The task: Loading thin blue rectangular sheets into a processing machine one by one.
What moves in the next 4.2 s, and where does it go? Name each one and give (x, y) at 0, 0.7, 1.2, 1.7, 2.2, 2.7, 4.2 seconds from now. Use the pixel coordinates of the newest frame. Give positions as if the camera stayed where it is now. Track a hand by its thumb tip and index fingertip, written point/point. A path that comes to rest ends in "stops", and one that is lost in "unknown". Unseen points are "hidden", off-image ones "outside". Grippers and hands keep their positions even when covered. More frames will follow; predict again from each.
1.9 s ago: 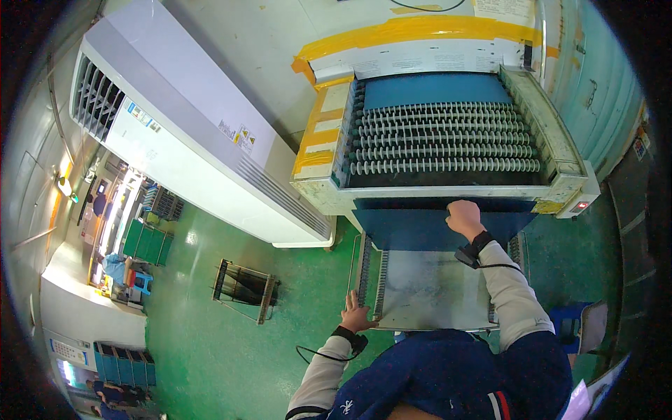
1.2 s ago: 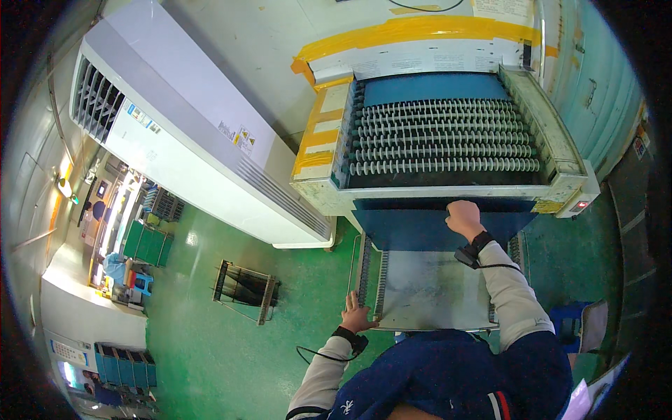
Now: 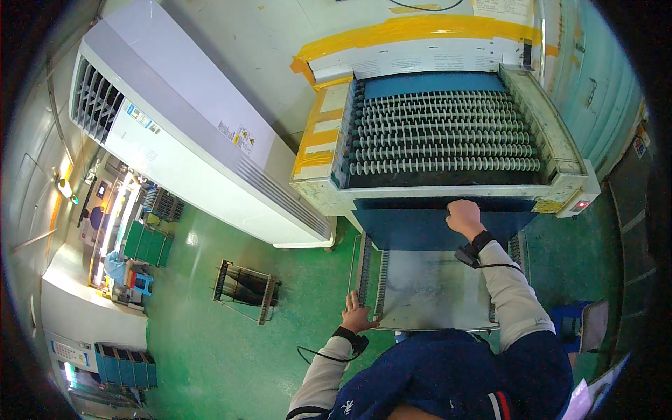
thin blue rectangular sheet: (437, 229) (437, 229) (417, 252) (350, 295) (422, 177) (402, 182) (354, 152)
right hand: (451, 218)/(454, 214) (450, 218)/(454, 214) (449, 223)/(452, 216) (486, 214)/(489, 197) (535, 181)/(534, 169) (485, 174)/(486, 177) (444, 180)/(443, 186)

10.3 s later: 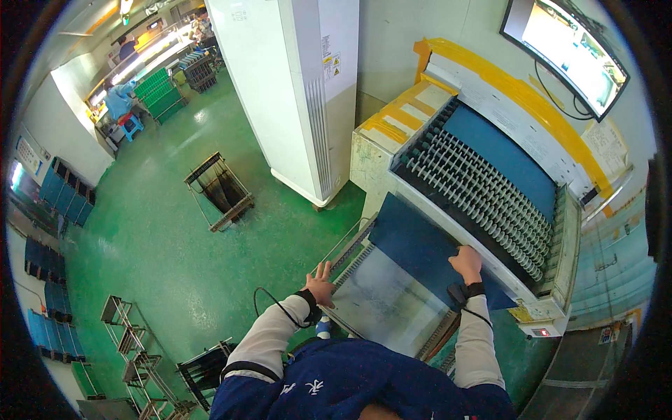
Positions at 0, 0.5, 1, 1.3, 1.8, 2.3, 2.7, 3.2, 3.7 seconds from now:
thin blue rectangular sheet: (430, 250) (431, 250) (431, 250) (430, 252) (442, 248) (500, 220) (511, 200) (481, 213) (489, 205)
right hand: (453, 259)/(459, 251) (453, 260)/(459, 250) (454, 259)/(460, 251) (449, 261)/(456, 254) (467, 260)/(474, 251) (546, 273)/(548, 266) (524, 279)/(532, 268) (487, 264)/(487, 266) (484, 255)/(481, 254)

